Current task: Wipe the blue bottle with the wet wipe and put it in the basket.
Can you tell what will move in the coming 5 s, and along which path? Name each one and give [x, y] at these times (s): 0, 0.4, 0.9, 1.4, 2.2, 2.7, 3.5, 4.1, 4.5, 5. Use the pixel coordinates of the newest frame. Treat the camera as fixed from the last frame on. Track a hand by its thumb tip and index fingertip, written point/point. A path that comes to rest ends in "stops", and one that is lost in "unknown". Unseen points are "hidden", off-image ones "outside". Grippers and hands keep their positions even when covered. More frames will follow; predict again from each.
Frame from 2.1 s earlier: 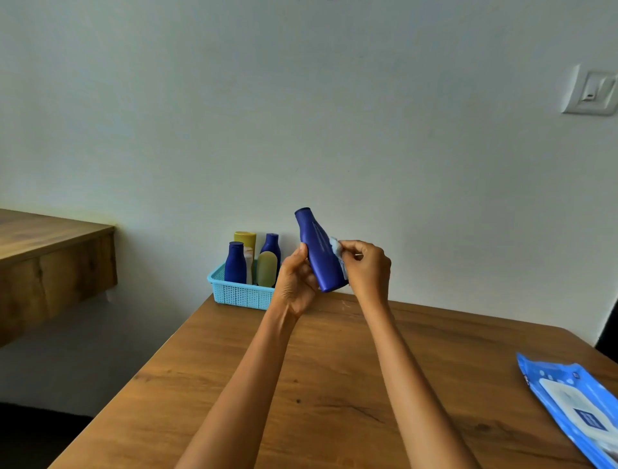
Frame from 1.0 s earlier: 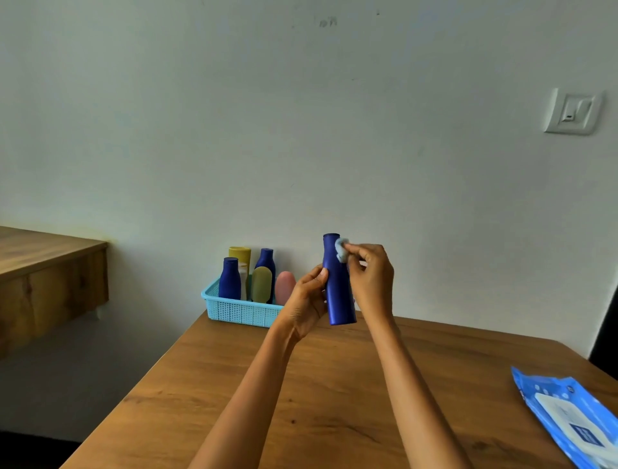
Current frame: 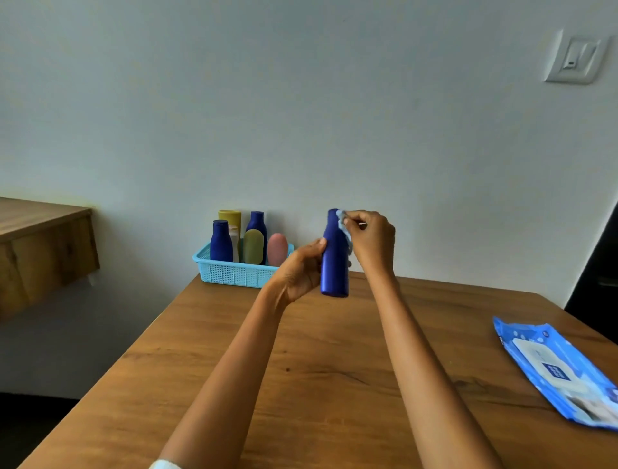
blue bottle: [335, 254] [333, 258] [327, 251] [339, 257] [304, 247] [312, 216] [295, 221] [297, 225] [305, 222] [301, 229]
white wet wipe: [344, 224] [341, 252] [333, 253] [346, 218] [319, 241] [342, 217] [318, 231] [312, 243] [317, 241] [312, 257]
left hand: [332, 241]/[342, 243] [332, 246]/[338, 247] [325, 241]/[332, 240] [337, 249]/[350, 247] [310, 229]/[304, 234] [305, 221]/[316, 215] [298, 220]/[306, 222] [299, 223]/[309, 228] [307, 221]/[317, 226] [300, 224]/[307, 233]
right hand: [343, 215]/[345, 217] [333, 235]/[335, 241] [327, 238]/[326, 239] [350, 213]/[348, 205] [307, 251]/[310, 234] [337, 216]/[337, 216] [323, 228]/[317, 224] [310, 237]/[311, 240] [310, 233]/[314, 243] [313, 251]/[312, 255]

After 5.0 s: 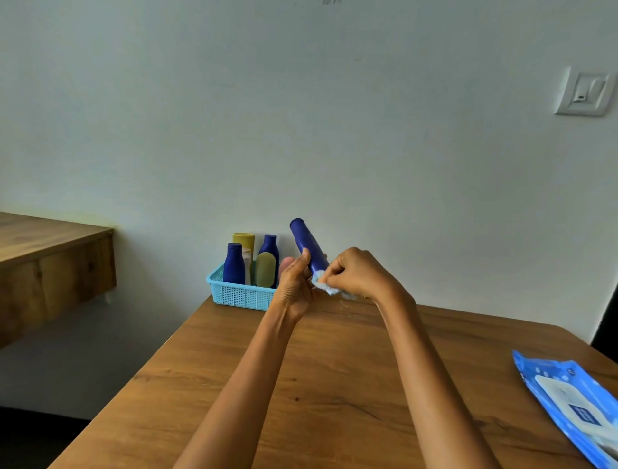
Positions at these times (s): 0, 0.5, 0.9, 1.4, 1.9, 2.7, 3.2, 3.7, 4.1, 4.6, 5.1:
blue bottle: [313, 254] [313, 247] [325, 249] [328, 252] [336, 264] [358, 283] [355, 279] [329, 258] [343, 271] [339, 261] [321, 260]
white wet wipe: [323, 282] [319, 259] [335, 256] [333, 261] [329, 247] [364, 247] [355, 253] [341, 264] [357, 229] [357, 246] [339, 275]
left hand: [312, 249]/[319, 259] [316, 246]/[324, 252] [326, 250]/[338, 251] [332, 254]/[342, 253] [339, 267]/[348, 264] [366, 288]/[361, 274] [360, 287]/[357, 271] [335, 265]/[342, 259] [342, 273]/[355, 268] [340, 267]/[351, 260] [321, 257]/[325, 263]
right hand: [325, 277]/[324, 281] [324, 260]/[320, 251] [332, 250]/[337, 255] [329, 253]/[332, 252] [331, 248]/[331, 245] [368, 240]/[368, 237] [359, 249]/[355, 250] [341, 262]/[337, 257] [358, 235]/[355, 216] [362, 237]/[359, 230] [336, 258]/[331, 257]

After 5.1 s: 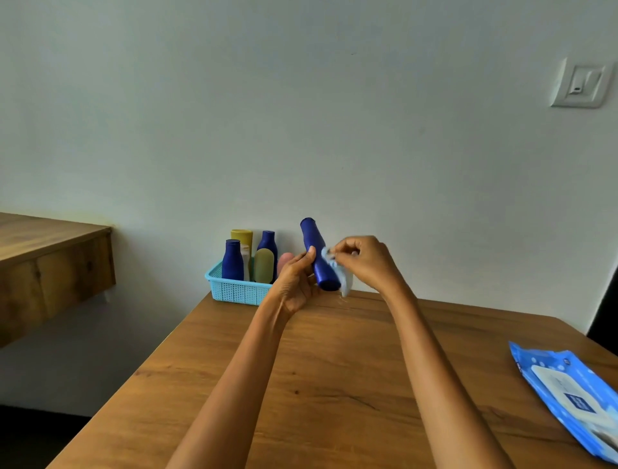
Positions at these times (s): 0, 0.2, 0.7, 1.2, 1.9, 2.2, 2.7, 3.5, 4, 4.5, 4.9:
blue bottle: [319, 254] [327, 255] [311, 263] [300, 242] [307, 243] [313, 246] [316, 248] [317, 244] [296, 231] [339, 255] [320, 249]
white wet wipe: [337, 269] [331, 241] [321, 254] [337, 262] [332, 251] [337, 271] [333, 259] [352, 251] [312, 255] [336, 232] [326, 247]
left hand: [319, 251]/[323, 257] [324, 250]/[335, 256] [314, 251]/[320, 262] [309, 243]/[304, 236] [319, 250]/[307, 236] [326, 255]/[310, 237] [328, 258]/[315, 239] [313, 250]/[318, 249] [304, 234]/[312, 233] [345, 256]/[352, 254] [324, 242]/[330, 251]
right hand: [334, 253]/[329, 252] [331, 246]/[326, 234] [323, 253]/[316, 238] [331, 243]/[326, 252] [318, 255]/[319, 245] [316, 275]/[334, 274] [315, 273]/[321, 245] [340, 248]/[340, 245] [313, 255]/[305, 237] [340, 231]/[336, 215] [331, 255]/[320, 233]

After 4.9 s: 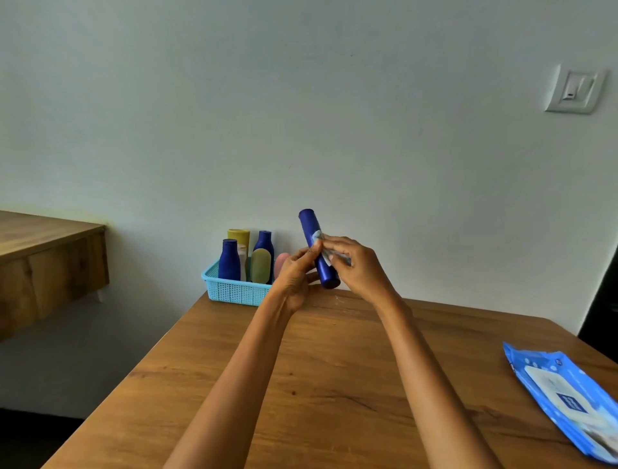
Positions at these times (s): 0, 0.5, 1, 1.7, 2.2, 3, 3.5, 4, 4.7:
blue bottle: [319, 250] [329, 261] [334, 249] [306, 237] [309, 240] [315, 259] [283, 296] [287, 306] [312, 318]
white wet wipe: [324, 248] [327, 246] [343, 240] [321, 292] [343, 278] [318, 364] [315, 345] [312, 334] [350, 393]
left hand: [323, 243]/[328, 252] [334, 259]/[333, 263] [342, 254]/[339, 249] [322, 247]/[305, 231] [326, 251]/[305, 235] [327, 263]/[308, 253] [295, 300]/[283, 288] [299, 309]/[298, 305] [322, 318]/[316, 310]
right hand: [330, 256]/[319, 234] [334, 257]/[325, 233] [341, 242]/[332, 238] [320, 259]/[312, 277] [339, 249]/[339, 263] [327, 286]/[326, 280] [311, 342]/[314, 334] [309, 325]/[307, 319] [344, 385]/[343, 378]

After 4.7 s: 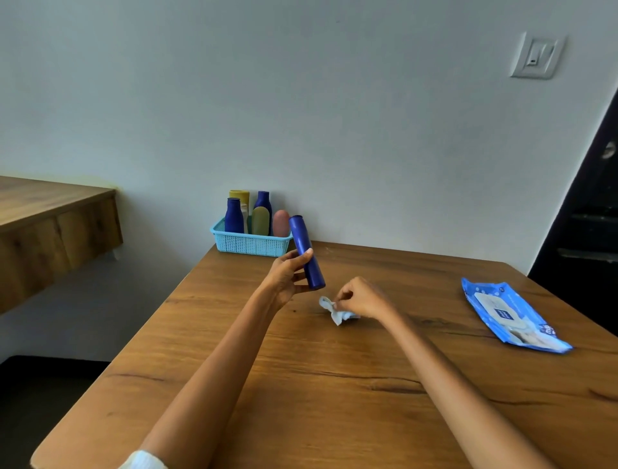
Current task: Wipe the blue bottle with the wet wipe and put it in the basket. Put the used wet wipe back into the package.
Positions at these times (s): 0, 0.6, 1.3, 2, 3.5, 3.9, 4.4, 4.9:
blue bottle: [306, 252] [298, 239] [279, 202] [268, 216] [269, 223] stops
white wet wipe: [337, 310] [335, 318] [335, 318] [335, 318] [338, 319] [354, 295] [521, 327] outside
left hand: [315, 255]/[309, 251] [296, 240]/[304, 239] [264, 201]/[267, 200] [271, 218]/[272, 222] [328, 312]/[330, 296] [350, 287]/[345, 281] [496, 331]/[513, 323] outside
right hand: [332, 304]/[332, 301] [311, 242]/[308, 238] [287, 208]/[290, 203] [270, 223]/[273, 217] [339, 308]/[334, 293] [360, 291]/[359, 287] [522, 318]/[515, 313] outside

